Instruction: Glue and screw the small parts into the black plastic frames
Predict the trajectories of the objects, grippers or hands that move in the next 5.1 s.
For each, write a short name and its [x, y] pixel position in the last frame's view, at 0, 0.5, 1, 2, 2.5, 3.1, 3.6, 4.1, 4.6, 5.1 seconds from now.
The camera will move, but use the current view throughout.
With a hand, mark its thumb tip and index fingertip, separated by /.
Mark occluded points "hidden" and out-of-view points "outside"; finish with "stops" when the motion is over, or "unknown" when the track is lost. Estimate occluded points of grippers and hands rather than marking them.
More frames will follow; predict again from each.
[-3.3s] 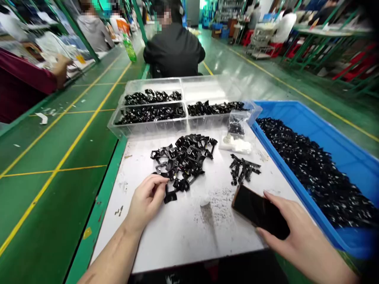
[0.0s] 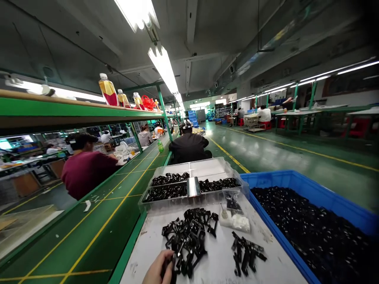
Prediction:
black plastic frame: hidden hidden [170, 260] [170, 266] [168, 282] outside outside outside outside [165, 259]
small white glue bottle: outside outside outside outside outside [187, 279] [195, 267] [193, 266] [192, 266] [203, 259]
handful of small black plastic parts: hidden hidden hidden [241, 255] [229, 256] hidden hidden hidden hidden hidden
left hand: [174, 258]/[176, 256] [171, 261]/[173, 256] [167, 255]/[168, 249] [167, 265]/[166, 253] [171, 272]/[173, 251] outside [172, 277]/[176, 265] outside/[177, 260] outside/[179, 270] [165, 260]/[162, 250]

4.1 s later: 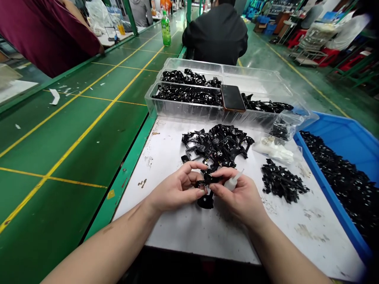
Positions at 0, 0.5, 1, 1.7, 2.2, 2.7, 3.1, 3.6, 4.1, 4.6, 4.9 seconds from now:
black plastic frame: [205, 190] [208, 192] [191, 166] [204, 178] [204, 180] [201, 171] [235, 153] [236, 157] [239, 163] [237, 164] [242, 163]
small white glue bottle: [232, 182] [232, 183] [241, 177] [235, 206] stops
small black plastic strip: hidden hidden hidden hidden [285, 177] [295, 165] [277, 144] [257, 153] [251, 160] [249, 159] [245, 160]
left hand: [205, 193]/[207, 170] [207, 191]/[209, 180] [194, 169]/[186, 156] [205, 182]/[201, 171] [204, 177]/[204, 165] [197, 168]/[194, 156] [244, 151]/[230, 135] [242, 166]/[233, 150] [246, 174]/[241, 154] [244, 172]/[242, 157] [239, 162]/[237, 156]
right hand: [209, 184]/[211, 178] [208, 187]/[211, 180] [228, 171]/[227, 175] [246, 210]/[245, 185] [280, 179]/[277, 171] [296, 167]/[289, 159] [281, 145]/[279, 131] [263, 160]/[262, 151] [252, 166]/[249, 160] [249, 165]/[249, 165] [247, 166]/[253, 164]

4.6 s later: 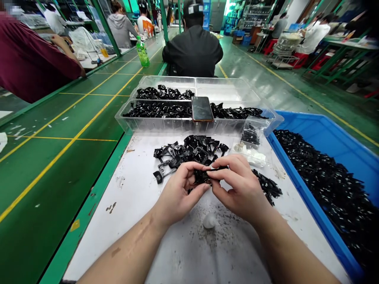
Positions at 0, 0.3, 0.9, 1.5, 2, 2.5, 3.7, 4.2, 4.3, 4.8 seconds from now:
small black plastic strip: [212, 170] [207, 173] [205, 171] [206, 173] [205, 173] [206, 174] [204, 172] [205, 172] [205, 172] hidden
left hand: [208, 185]/[205, 170] [201, 175]/[199, 170] [198, 173]/[195, 169] [200, 174]/[195, 172] [200, 171]/[193, 171] [202, 174]/[195, 173] [201, 173]/[200, 167] [199, 174]/[198, 172] [199, 174]/[198, 171] [193, 171]/[188, 159]
right hand: [214, 177]/[210, 178] [212, 178]/[213, 176] [215, 175]/[217, 166] [214, 174]/[218, 169] [213, 172]/[216, 167] [212, 174]/[216, 170] [211, 173]/[210, 172] [210, 173]/[214, 168] [210, 173]/[214, 168] [219, 180]/[214, 161]

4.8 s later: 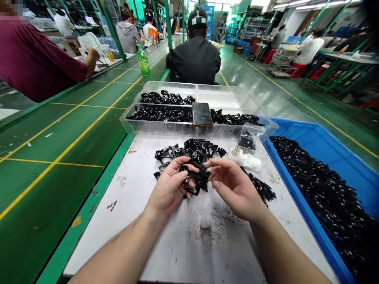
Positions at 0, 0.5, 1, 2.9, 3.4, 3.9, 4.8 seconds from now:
black plastic frame: [194, 178] [215, 177] [205, 182] [198, 182] stops
small white glue bottle: [205, 220] [205, 220] [205, 220] hidden [239, 185] stops
left hand: [192, 172]/[188, 161] [198, 177]/[203, 166] [210, 198]/[207, 165] [202, 192]/[204, 164] stops
right hand: [215, 181]/[211, 164] [217, 178]/[214, 175] [204, 177]/[206, 182] unknown

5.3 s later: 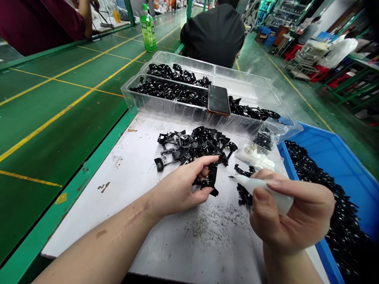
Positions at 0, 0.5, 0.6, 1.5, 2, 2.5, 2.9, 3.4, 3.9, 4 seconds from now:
black plastic frame: [207, 177] [206, 176] [204, 173] [202, 170] [201, 169] [187, 166] [186, 165] [189, 167] [206, 175] [207, 176]
small white glue bottle: [268, 192] [273, 197] [270, 199] [257, 201] [274, 178] [204, 202] stops
thin metal pick tool: hidden hidden hidden hidden hidden hidden [262, 150] [277, 149] [251, 172] [253, 175]
left hand: [207, 188]/[217, 159] [206, 186]/[215, 156] [205, 184]/[212, 152] [203, 181]/[210, 148] [204, 179]/[208, 146] [194, 162]/[190, 138] [195, 162]/[189, 138] [197, 169]/[196, 143] [205, 186]/[216, 155] [206, 187]/[216, 155]
right hand: [248, 190]/[263, 184] [253, 192]/[271, 186] [253, 195]/[268, 190] [240, 197]/[252, 195] [275, 176]/[284, 170] [208, 211]/[198, 203] [258, 155]/[250, 153] [273, 140]/[265, 140] [249, 176]/[255, 170] [248, 176]/[253, 170]

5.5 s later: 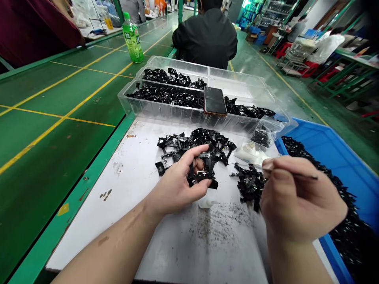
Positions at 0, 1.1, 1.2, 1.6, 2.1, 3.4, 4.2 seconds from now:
black plastic frame: [204, 170] [205, 175] [207, 175] [208, 172] [207, 173] [131, 160] [132, 161]
left hand: [207, 181]/[207, 147] [201, 188]/[214, 160] [202, 189]/[218, 164] [212, 194]/[219, 164] [208, 188]/[218, 160] [127, 162]/[132, 151] [128, 164]/[131, 152]
right hand: [269, 167]/[270, 162] [211, 170]/[206, 176] [211, 172]/[206, 174] unknown

